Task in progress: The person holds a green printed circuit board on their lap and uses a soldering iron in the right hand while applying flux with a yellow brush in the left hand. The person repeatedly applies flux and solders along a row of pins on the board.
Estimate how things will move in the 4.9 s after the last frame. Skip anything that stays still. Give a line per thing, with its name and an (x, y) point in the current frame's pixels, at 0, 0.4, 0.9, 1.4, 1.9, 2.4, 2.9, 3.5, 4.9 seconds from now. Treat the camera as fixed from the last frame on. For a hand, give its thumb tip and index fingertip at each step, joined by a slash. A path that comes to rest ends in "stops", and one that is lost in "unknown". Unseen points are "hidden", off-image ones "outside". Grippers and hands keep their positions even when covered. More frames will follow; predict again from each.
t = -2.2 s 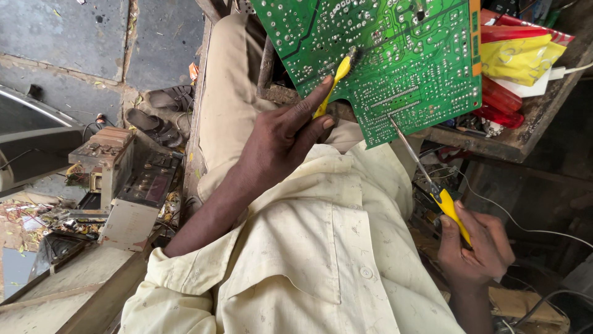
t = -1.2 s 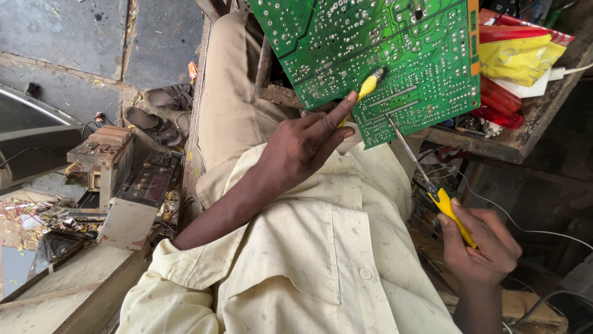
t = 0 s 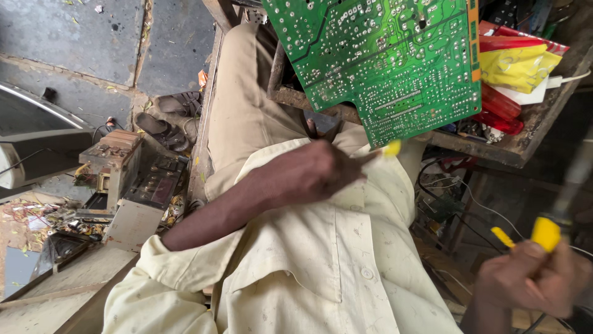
yellow toothbrush: (380, 152) (385, 136) (322, 96) (333, 100) (335, 102) (350, 113) (362, 115) (375, 112) (375, 179)
yellow-handled soldering iron: (560, 212) (503, 193) (444, 198) (439, 197) (435, 197) (437, 199) (431, 201) (434, 197) (491, 201)
left hand: (369, 183)/(377, 173) (361, 163)/(372, 154) (321, 119)/(319, 74) (333, 122)/(333, 76) (338, 125)/(337, 77) (351, 135)/(355, 89) (360, 137)/(365, 95) (361, 152)/(367, 108) (345, 186)/(368, 174)
right hand: (530, 236)/(545, 225) (503, 226)/(516, 217) (453, 219)/(469, 212) (446, 221)/(463, 212) (444, 221)/(457, 212) (447, 226)/(461, 213) (440, 226)/(455, 213) (443, 221)/(454, 209) (494, 227)/(507, 221)

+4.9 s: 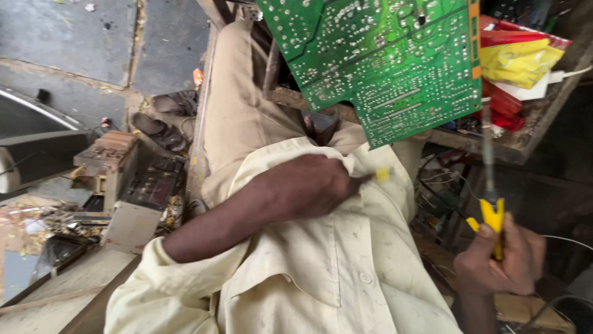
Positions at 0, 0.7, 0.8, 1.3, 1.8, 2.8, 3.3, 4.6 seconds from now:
yellow toothbrush: (374, 176) (348, 112) (348, 112) (352, 113) (365, 110) (382, 124) (393, 140) (338, 107)
yellow-handled soldering iron: (491, 197) (436, 194) (437, 194) (431, 200) (435, 196) (434, 188) (528, 204) (444, 194)
left hand: (344, 184)/(367, 172) (342, 143)/(348, 97) (342, 143)/(347, 99) (347, 143)/(351, 98) (353, 152)/(357, 105) (345, 162)/(373, 121) (376, 173)/(367, 168) (336, 133)/(339, 89)
right hand: (494, 223)/(506, 216) (445, 217)/(459, 210) (445, 217)/(459, 209) (440, 224)/(455, 212) (443, 220)/(458, 208) (447, 214)/(457, 206) (529, 236)/(548, 230) (456, 220)/(469, 212)

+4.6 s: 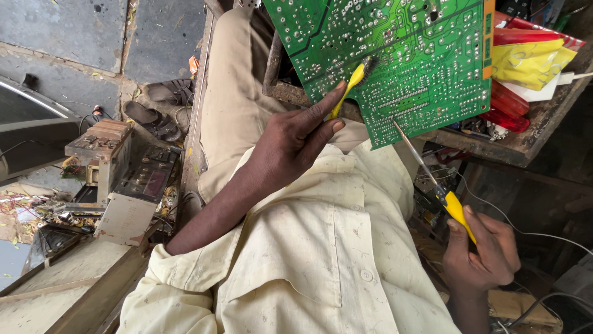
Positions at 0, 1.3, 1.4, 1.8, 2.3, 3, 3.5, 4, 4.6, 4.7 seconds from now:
yellow toothbrush: (340, 102) (378, 149) (381, 109) (380, 173) (339, 102) (349, 102) (350, 102) (371, 109) (376, 117) (375, 123)
yellow-handled soldering iron: (442, 192) (563, 207) (556, 200) (476, 189) (441, 191) (436, 195) (435, 191) (437, 189) (434, 187) (444, 187)
left hand: (337, 129)/(341, 83) (354, 177)/(374, 147) (357, 154)/(370, 114) (351, 186)/(368, 167) (334, 130)/(338, 85) (342, 132)/(348, 86) (345, 134)/(349, 85) (355, 151)/(363, 105) (337, 157)/(365, 115) (342, 159)/(363, 119)
right hand: (453, 218)/(466, 211) (541, 233)/(559, 221) (541, 231)/(559, 221) (485, 218)/(496, 212) (450, 214)/(465, 208) (447, 218)/(461, 209) (443, 214)/(457, 204) (445, 212)/(460, 203) (443, 211)/(455, 204) (464, 216)/(474, 210)

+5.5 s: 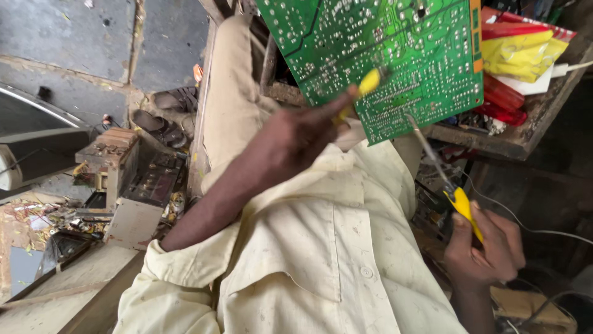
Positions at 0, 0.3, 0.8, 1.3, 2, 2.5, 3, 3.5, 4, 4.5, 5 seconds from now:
yellow toothbrush: (350, 104) (350, 107) (350, 108) (359, 102) (370, 110) (375, 130) (365, 173) (337, 106) (340, 107) (364, 112) (370, 115)
yellow-handled soldering iron: (451, 189) (437, 189) (439, 191) (441, 193) (437, 188) (500, 197) (481, 186) (437, 190) stops
left hand: (347, 141)/(360, 103) (343, 140)/(347, 94) (344, 138)/(348, 92) (348, 141)/(353, 94) (355, 152)/(364, 108) (348, 157)/(368, 119) (353, 184)/(350, 182) (332, 133)/(335, 90) (337, 135)/(340, 90) (351, 154)/(357, 107) (354, 157)/(363, 111)
right hand: (463, 213)/(475, 206) (448, 213)/(462, 205) (451, 214)/(464, 207) (451, 214)/(466, 207) (449, 210)/(459, 202) (509, 219)/(529, 212) (485, 216)/(499, 212) (449, 214)/(462, 207) stops

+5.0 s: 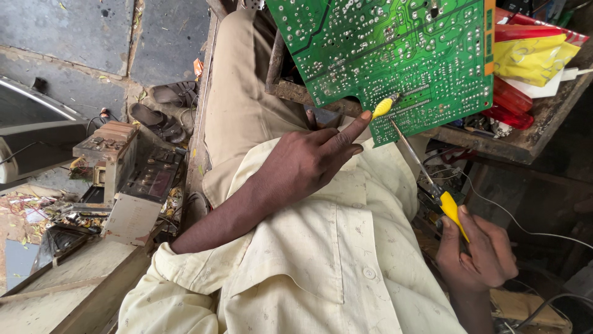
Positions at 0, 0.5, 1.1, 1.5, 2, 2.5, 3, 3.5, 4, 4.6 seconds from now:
yellow toothbrush: (374, 115) (375, 114) (377, 131) (327, 98) (331, 103) (341, 107) (380, 108) (407, 105) (419, 147) (359, 109)
yellow-handled soldering iron: (439, 193) (440, 191) (494, 199) (468, 191) (460, 194) (460, 194) (463, 190) (454, 184) (522, 201) (456, 191)
left hand: (357, 157)/(367, 111) (357, 157)/(367, 110) (353, 161)/(377, 126) (322, 126)/(326, 77) (327, 132)/(333, 84) (336, 137)/(342, 91) (365, 147)/(377, 95) (366, 143)/(398, 102) (394, 166)/(423, 131) (359, 137)/(364, 85)
right hand: (448, 218)/(462, 210) (450, 215)/(464, 208) (494, 229)/(508, 225) (475, 218)/(491, 211) (469, 218)/(485, 213) (469, 220)/(485, 213) (473, 214)/(491, 207) (463, 208)/(477, 203) (516, 233)/(529, 228) (462, 214)/(478, 209)

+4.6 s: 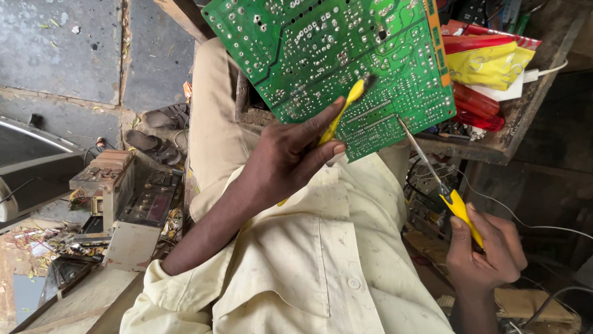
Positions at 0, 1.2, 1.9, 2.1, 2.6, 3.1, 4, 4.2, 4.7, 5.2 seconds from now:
yellow toothbrush: (335, 123) (338, 123) (381, 111) (388, 108) (382, 108) (338, 117) (359, 113) (372, 113) (383, 121) (383, 149)
yellow-handled soldering iron: (447, 192) (443, 194) (444, 189) (441, 187) (537, 199) (445, 190) (446, 192) (448, 190) (461, 186) (474, 189)
left hand: (339, 150)/(338, 100) (342, 149)/(341, 101) (366, 156)/(371, 108) (351, 153)/(375, 110) (364, 150)/(381, 103) (342, 138)/(340, 93) (354, 152)/(353, 104) (361, 156)/(363, 109) (351, 159)/(371, 116) (363, 169)/(372, 157)
right hand: (455, 214)/(470, 208) (453, 218)/(467, 211) (454, 213)/(468, 206) (452, 209)/(465, 202) (526, 229)/(543, 223) (456, 215)/(469, 208) (459, 217)/(473, 209) (459, 216)/(476, 206) (482, 220)/(494, 211) (482, 221)/(494, 212)

